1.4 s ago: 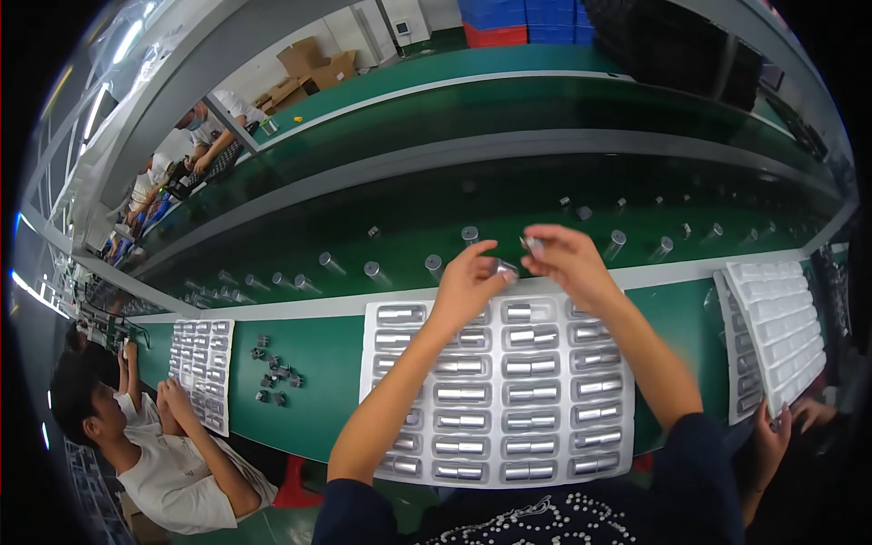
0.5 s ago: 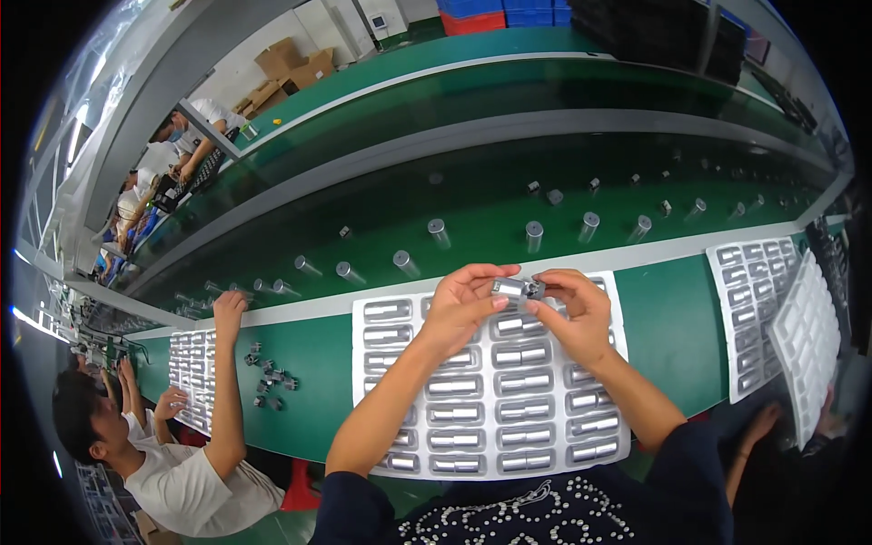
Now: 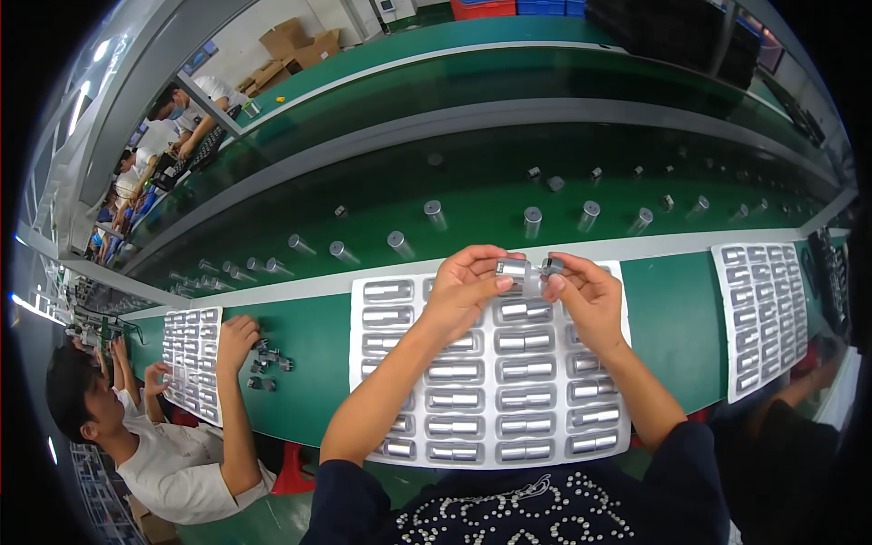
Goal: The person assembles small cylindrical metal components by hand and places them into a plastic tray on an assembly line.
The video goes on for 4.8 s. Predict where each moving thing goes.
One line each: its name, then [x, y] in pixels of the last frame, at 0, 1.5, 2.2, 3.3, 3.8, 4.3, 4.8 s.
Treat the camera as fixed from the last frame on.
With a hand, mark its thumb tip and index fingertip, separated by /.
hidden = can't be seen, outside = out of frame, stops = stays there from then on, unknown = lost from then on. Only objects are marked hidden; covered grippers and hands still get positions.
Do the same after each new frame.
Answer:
silver metal cylinder: [512, 268] [417, 234] stops
silver metal cylinder: hidden [566, 270] [533, 387] [555, 406] [542, 411] [534, 411] [468, 265]
small dark metal insert: hidden [595, 234] [556, 305] [548, 382] [548, 387] [540, 390] hidden
small dark metal insert: hidden hidden [584, 195] [584, 195] [584, 195] [584, 195] [528, 182]
left hand: [505, 281]/[503, 253] [527, 290]/[524, 279] [499, 347]/[500, 309] [523, 391]/[514, 353] [525, 400]/[524, 365] [543, 404]/[537, 356] [488, 241]/[490, 242]
right hand: [551, 283]/[551, 255] [604, 239]/[592, 235] [558, 325]/[558, 286] [549, 399]/[557, 366] [553, 409]/[553, 373] [540, 406]/[554, 381] [535, 201]/[533, 182]

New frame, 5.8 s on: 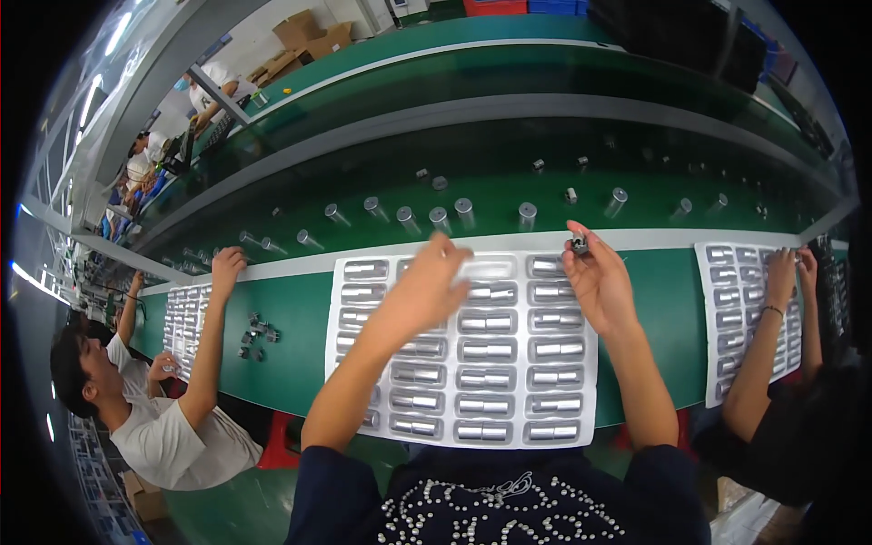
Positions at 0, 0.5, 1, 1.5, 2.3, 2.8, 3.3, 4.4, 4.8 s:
silver metal cylinder: [477, 292] [479, 302] [495, 313] [491, 318] [483, 307] [448, 224] [447, 224] [416, 215] [397, 228]
small dark metal insert: [578, 244] [536, 277] [517, 307] [509, 318] [460, 305] hidden hidden hidden hidden
small dark metal insert: [538, 165] [538, 165] [538, 165] [538, 165] [538, 165] [500, 169] [565, 216] [584, 242] [571, 251]
left hand: [466, 283]/[466, 254] [473, 297]/[478, 273] [473, 311]/[484, 289] [486, 333]/[480, 300] [498, 321]/[497, 294] [454, 233]/[445, 210] [445, 236]/[447, 213] [433, 228]/[422, 203] [479, 274]/[470, 241]
right hand: [593, 235]/[572, 225] [536, 295]/[538, 265] [522, 324]/[526, 293] [512, 337]/[513, 311] [493, 358]/[505, 324] [503, 184]/[496, 164] [574, 208]/[555, 201] [578, 229]/[565, 221] [561, 247]/[551, 238]

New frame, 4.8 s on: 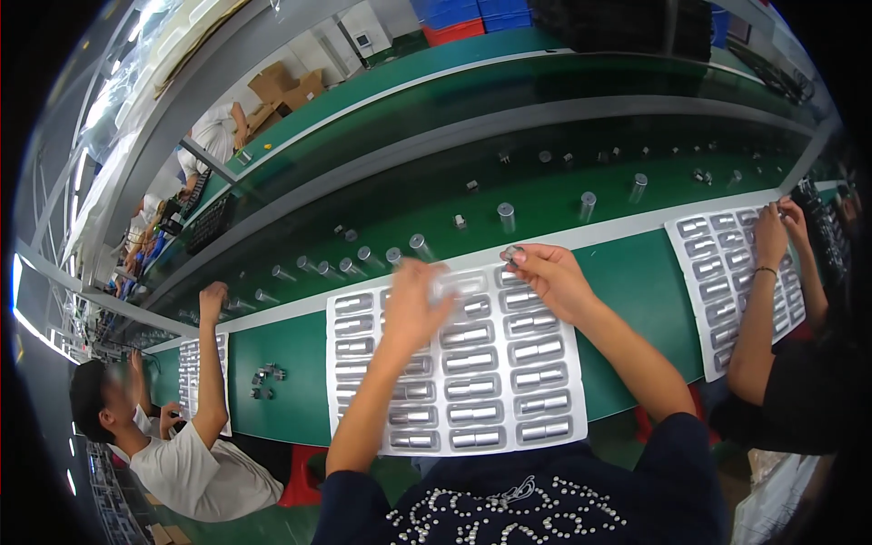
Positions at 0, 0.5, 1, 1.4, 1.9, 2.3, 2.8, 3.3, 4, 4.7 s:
silver metal cylinder: [476, 305] [473, 303] [463, 313] [462, 316] [454, 309] [472, 226] [424, 248] stops
silver metal cylinder: hidden [408, 294] [408, 294] [408, 294] [408, 294] [408, 294] [415, 298] [412, 325] [450, 347] [441, 341]
small dark metal insert: [510, 256] [497, 278] [486, 306] [486, 312] [481, 298] hidden hidden hidden hidden hidden
small dark metal insert: hidden [439, 193] [439, 193] [439, 193] [439, 193] [439, 193] [412, 202] [319, 306] [300, 405] [266, 402]
left hand: [452, 293]/[439, 264] [481, 311]/[482, 296] [473, 319]/[477, 298] [477, 319]/[476, 295] [505, 307]/[503, 286] [414, 307]/[401, 283] [419, 302]/[414, 284] [416, 335]/[419, 306] [441, 333]/[458, 330] [480, 336]/[479, 331]
right hand: [522, 255]/[512, 248] [505, 292]/[502, 263] [503, 320]/[494, 292] [501, 328]/[492, 300] [500, 318]/[497, 294] [508, 227]/[509, 208] [441, 207]/[436, 198] [497, 239]/[476, 236] [481, 357]/[472, 330] [479, 355]/[461, 326]

